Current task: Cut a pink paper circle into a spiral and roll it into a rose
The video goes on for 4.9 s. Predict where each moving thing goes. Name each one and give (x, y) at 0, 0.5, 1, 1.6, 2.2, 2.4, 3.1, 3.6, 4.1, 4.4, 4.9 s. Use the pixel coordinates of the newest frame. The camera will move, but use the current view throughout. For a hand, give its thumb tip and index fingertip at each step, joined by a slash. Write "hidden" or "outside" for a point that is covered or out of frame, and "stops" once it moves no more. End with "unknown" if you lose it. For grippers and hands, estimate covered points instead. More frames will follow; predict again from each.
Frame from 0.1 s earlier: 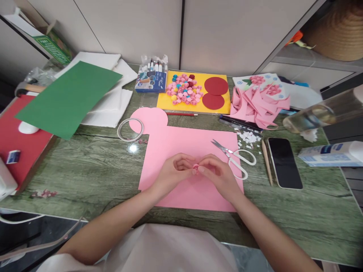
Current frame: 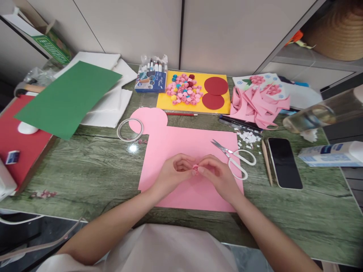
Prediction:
small rolled pink paper rose: (195, 168) (193, 163) (192, 163) (189, 162) (188, 156) (189, 158) (190, 160) (188, 160) (191, 166) (196, 167) (198, 167)
left hand: (198, 172)/(195, 163) (193, 164)/(192, 159) (193, 163)/(190, 160) (192, 163)/(186, 155) (187, 157)/(187, 152) (188, 159)/(186, 150) (191, 161)/(187, 157) (189, 160)/(188, 151) (193, 166)/(190, 161) (198, 171)/(194, 165) (196, 173)/(199, 162)
right hand: (198, 168)/(198, 170) (204, 162)/(203, 165) (204, 162)/(203, 165) (203, 163)/(202, 167) (203, 165)/(202, 168) (203, 165)/(202, 168) (202, 166)/(202, 169) (202, 166)/(200, 169) (200, 166)/(199, 170) (201, 165)/(199, 164) (196, 168)/(192, 164)

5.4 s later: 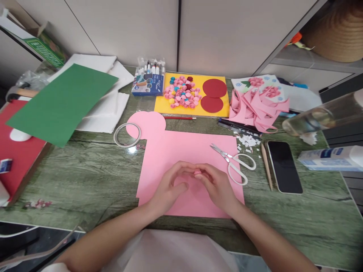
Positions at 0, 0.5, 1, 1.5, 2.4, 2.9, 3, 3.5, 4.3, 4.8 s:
left hand: (189, 185)/(197, 169) (191, 184)/(196, 167) (190, 177)/(194, 165) (193, 177)/(196, 166) (189, 168)/(199, 169) (187, 168)/(200, 169) (187, 168)/(200, 168) (190, 171)/(200, 167) (197, 180)/(201, 169) (197, 177)/(198, 171)

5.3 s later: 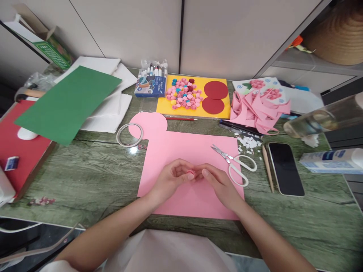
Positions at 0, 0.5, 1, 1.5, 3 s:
small rolled pink paper rose: (191, 174) (192, 182) (193, 172) (193, 175) (195, 187)
left hand: (195, 175)/(194, 170) (198, 185)/(194, 179) (195, 176)/(194, 168) (195, 177)/(194, 170) (200, 190)/(193, 186)

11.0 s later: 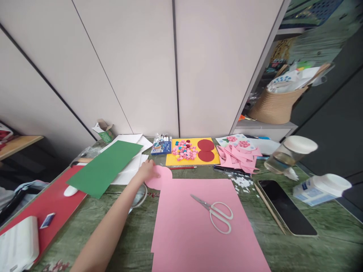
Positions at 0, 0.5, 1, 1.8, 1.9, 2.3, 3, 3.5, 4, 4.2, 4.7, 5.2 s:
white-handled scissors: (213, 212) (213, 212) (213, 212) (217, 196) (218, 186) (219, 153) (226, 160) (219, 168) stops
large pink paper circle: (160, 178) (160, 178) (160, 177) (161, 158) (164, 153) (193, 164) (184, 137) (181, 135) (183, 136) (183, 135) (181, 136) (184, 140)
left hand: (157, 172)/(154, 165) (159, 176)/(157, 165) (159, 170)/(158, 167) (159, 150)/(157, 147) (160, 145)/(158, 143) (187, 148)/(186, 145) (184, 150)/(183, 141) (183, 149)/(179, 139) (184, 151)/(180, 140) (184, 150)/(180, 140) (185, 150)/(179, 137) (189, 155)/(182, 137)

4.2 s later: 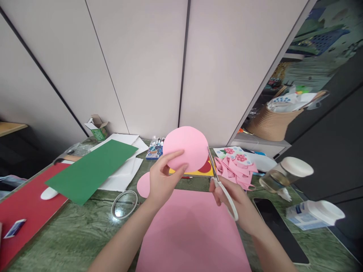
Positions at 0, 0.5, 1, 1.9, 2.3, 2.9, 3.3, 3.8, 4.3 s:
left hand: (186, 165)/(182, 152) (187, 165)/(182, 150) (190, 169)/(185, 150) (189, 168)/(182, 149) (193, 172)/(188, 153) (190, 168)/(187, 156) (190, 168)/(186, 153) (192, 171)/(189, 156) (189, 168)/(188, 157)
right hand: (213, 184)/(217, 199) (212, 186)/(219, 200) (213, 185)/(210, 194) (210, 186)/(215, 199) (213, 184)/(213, 194) (212, 183)/(212, 195) (211, 184)/(212, 196) (214, 183)/(216, 195) (212, 183)/(211, 194)

